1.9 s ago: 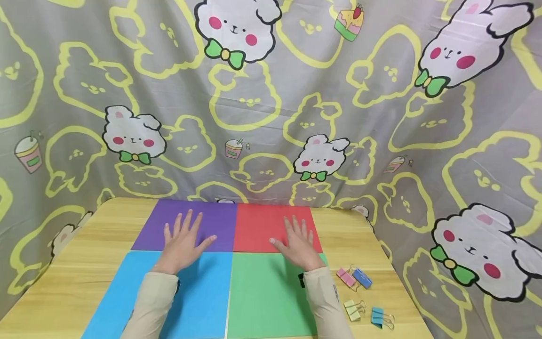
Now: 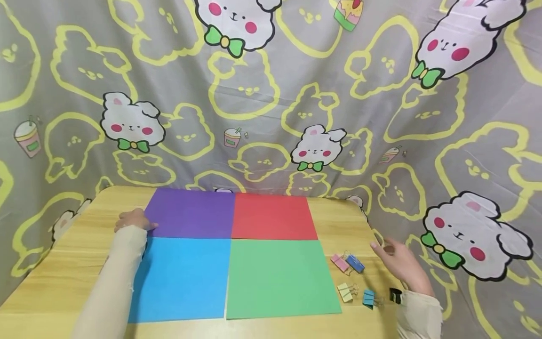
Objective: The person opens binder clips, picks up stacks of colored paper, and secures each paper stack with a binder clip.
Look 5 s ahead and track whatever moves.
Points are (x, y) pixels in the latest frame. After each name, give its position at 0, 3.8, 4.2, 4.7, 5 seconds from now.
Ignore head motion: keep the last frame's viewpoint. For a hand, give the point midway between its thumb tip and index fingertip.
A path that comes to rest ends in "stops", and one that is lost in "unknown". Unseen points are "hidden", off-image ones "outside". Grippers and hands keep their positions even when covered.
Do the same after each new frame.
purple paper stack: (190, 213) (189, 209) (189, 206) (193, 200) (198, 199)
teal binder clip: (370, 299) hidden (374, 302) (371, 293) (368, 281)
left hand: (145, 224) (140, 215) (138, 215) (144, 209) (149, 208)

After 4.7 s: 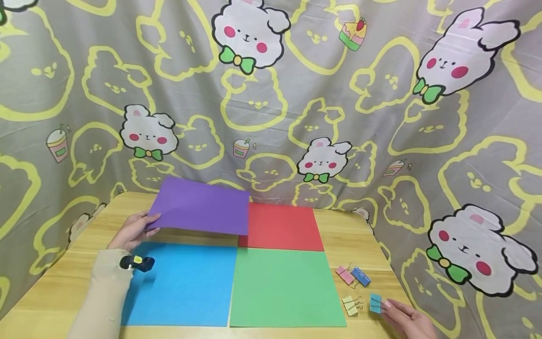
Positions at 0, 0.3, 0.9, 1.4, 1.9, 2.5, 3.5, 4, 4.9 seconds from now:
purple paper stack: (202, 206) (207, 205) (211, 207) (214, 209) (217, 209) (221, 210) (227, 212) (232, 214) (239, 218)
teal binder clip: (376, 303) (372, 291) (365, 266) (349, 240) (334, 219) (318, 220) (305, 223) (299, 224) (293, 223)
left hand: (156, 214) (161, 212) (165, 216) (166, 218) (169, 217) (172, 217) (180, 217) (184, 218) (191, 218)
right hand: (388, 304) (385, 293) (377, 265) (361, 240) (344, 222) (325, 221) (312, 223) (306, 225) (301, 225)

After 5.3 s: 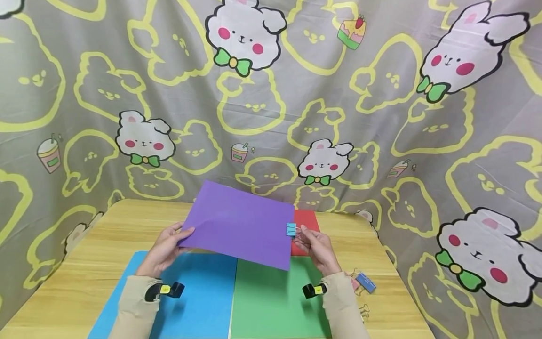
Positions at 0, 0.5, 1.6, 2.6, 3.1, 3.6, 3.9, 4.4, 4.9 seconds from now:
purple paper stack: (240, 224) (244, 224) (244, 224) (244, 229) (243, 231) (242, 236) stops
left hand: (190, 226) (194, 226) (195, 226) (196, 227) (197, 231) (202, 236) stops

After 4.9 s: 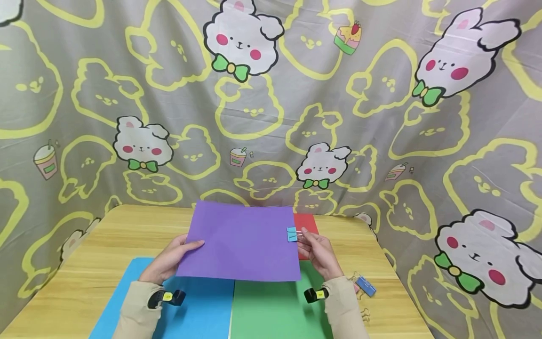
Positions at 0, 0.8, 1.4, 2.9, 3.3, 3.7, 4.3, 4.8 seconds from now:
purple paper stack: (241, 241) (240, 238) (239, 236) (239, 241) (231, 235) (222, 231) (207, 228) (198, 227)
teal binder clip: (292, 234) (291, 233) (290, 233) (291, 236) (282, 229) (274, 225) (256, 219) (245, 219)
left hand: (203, 241) (203, 239) (202, 237) (198, 235) (189, 232) (181, 227) (165, 222) (158, 222)
right hand: (301, 234) (300, 233) (300, 231) (287, 238) (279, 231) (271, 226) (253, 218) (242, 218)

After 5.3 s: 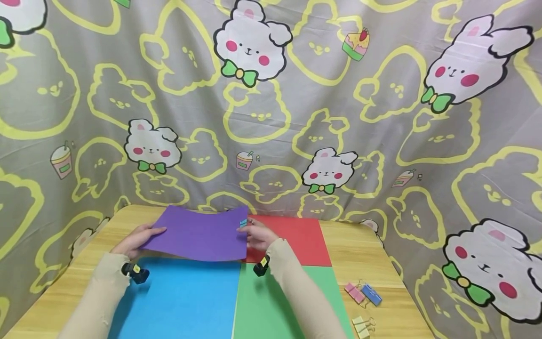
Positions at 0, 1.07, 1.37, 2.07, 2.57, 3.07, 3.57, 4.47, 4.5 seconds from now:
right hand: (239, 225) (239, 228) (239, 227) (250, 224) (290, 213) (334, 221) (373, 243) (374, 285) (373, 285)

